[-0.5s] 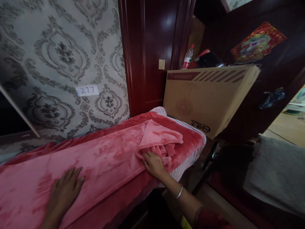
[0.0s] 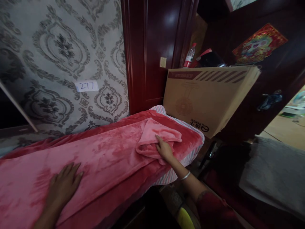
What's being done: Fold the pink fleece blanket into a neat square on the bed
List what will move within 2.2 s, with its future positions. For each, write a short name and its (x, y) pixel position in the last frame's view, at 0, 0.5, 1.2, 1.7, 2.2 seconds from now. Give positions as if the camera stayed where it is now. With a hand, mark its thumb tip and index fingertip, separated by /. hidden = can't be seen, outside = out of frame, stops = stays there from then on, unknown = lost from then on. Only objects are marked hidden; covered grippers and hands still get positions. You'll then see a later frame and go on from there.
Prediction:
pink fleece blanket: (98, 160) (103, 159) (120, 159) (114, 162) (107, 166)
left hand: (79, 172)/(79, 165) (79, 172)/(81, 165) (82, 176)/(83, 168) (59, 221)/(64, 205) outside
right hand: (157, 146)/(155, 138) (188, 111)/(192, 103) (175, 142)/(173, 137) unknown

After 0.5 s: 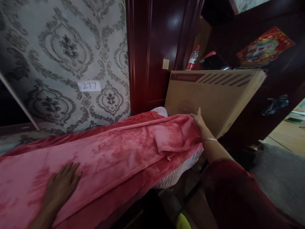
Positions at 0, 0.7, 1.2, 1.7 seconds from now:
pink fleece blanket: (102, 159) (120, 160) (113, 163) (106, 167)
left hand: (78, 172)/(81, 164) (81, 176)/(82, 167) (56, 222)/(62, 205) outside
right hand: (191, 113)/(194, 106) (176, 145)/(174, 139) unknown

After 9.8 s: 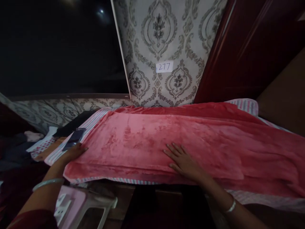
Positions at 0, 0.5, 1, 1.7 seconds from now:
pink fleece blanket: (174, 141) (174, 142) (167, 141) (163, 135)
right hand: (168, 163)/(163, 150) (169, 164)/(163, 150) (167, 164)/(162, 149) (176, 164)/(171, 153)

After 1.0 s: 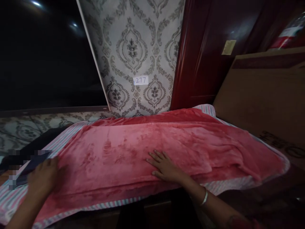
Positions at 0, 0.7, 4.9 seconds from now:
pink fleece blanket: (150, 151) (146, 145) (159, 136)
left hand: (65, 166)/(64, 158) (142, 146)/(141, 138) unknown
right hand: (152, 175)/(146, 160) (160, 173)/(154, 163) (246, 123)/(245, 121)

